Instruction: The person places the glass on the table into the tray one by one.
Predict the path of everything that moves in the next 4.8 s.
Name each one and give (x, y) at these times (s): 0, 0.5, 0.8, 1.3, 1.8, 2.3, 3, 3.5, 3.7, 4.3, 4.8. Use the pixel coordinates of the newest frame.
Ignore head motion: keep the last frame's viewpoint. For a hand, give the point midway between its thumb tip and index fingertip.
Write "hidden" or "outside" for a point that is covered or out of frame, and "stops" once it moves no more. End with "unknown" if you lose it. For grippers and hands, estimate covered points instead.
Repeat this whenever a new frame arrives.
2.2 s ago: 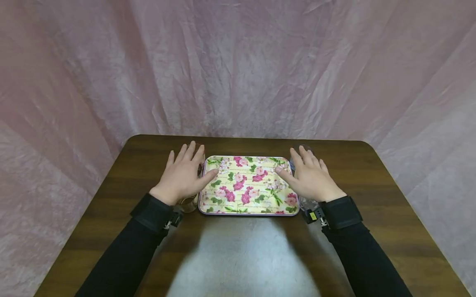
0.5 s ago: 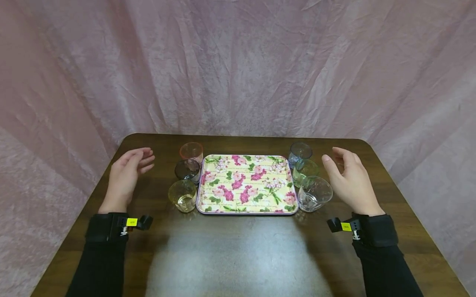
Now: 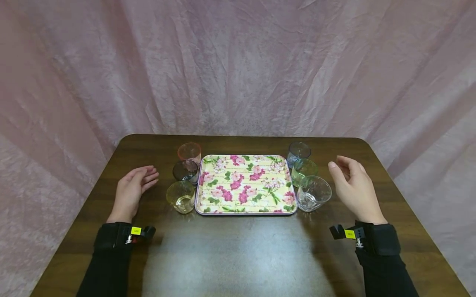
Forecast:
clear glass: (313, 194) (313, 194) (313, 194) (313, 194) (310, 192) (309, 191) (308, 189) (311, 185) (310, 182) (307, 177) (305, 175)
left hand: (148, 167) (154, 173) (156, 175) stops
right hand: (332, 161) (335, 168) (333, 173) (327, 180) (315, 186) (310, 189) (310, 190) (314, 184) (315, 182) (314, 176) (312, 174)

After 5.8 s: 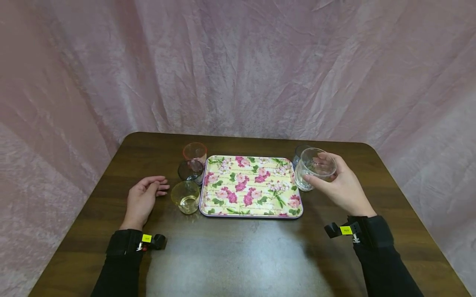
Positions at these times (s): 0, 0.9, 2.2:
clear glass: (315, 169) (289, 149) (256, 142)
right hand: (310, 164) (284, 144) (251, 137)

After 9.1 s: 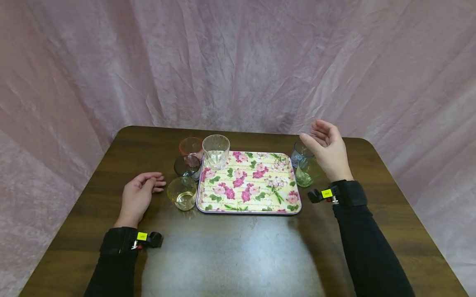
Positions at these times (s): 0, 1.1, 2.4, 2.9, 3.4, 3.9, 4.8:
right hand: (308, 128) (317, 152) (304, 166) (303, 168) (303, 168) (305, 166) (305, 158)

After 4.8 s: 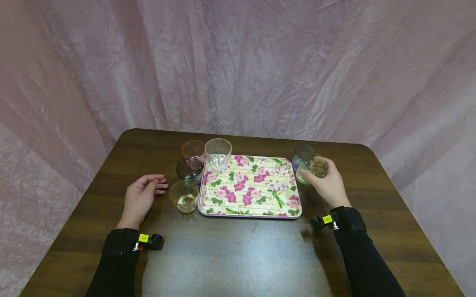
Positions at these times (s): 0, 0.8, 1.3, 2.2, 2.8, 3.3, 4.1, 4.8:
green glass: (312, 170) (308, 163) (302, 157) (291, 150) (283, 149) (273, 147) (261, 145) (253, 147)
right hand: (306, 163) (302, 155) (296, 152) (284, 146) (277, 143) (267, 141) (255, 139) (246, 142)

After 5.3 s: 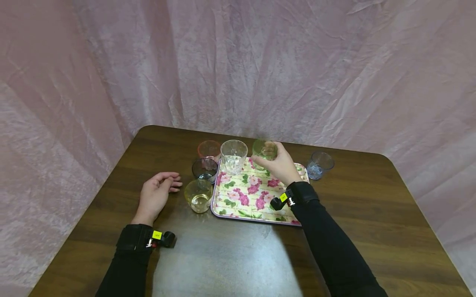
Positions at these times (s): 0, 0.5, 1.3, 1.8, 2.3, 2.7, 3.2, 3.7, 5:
right hand: (257, 149) (255, 153) (253, 157) (252, 156) (253, 156) (253, 155) (254, 154) (260, 149) (301, 130)

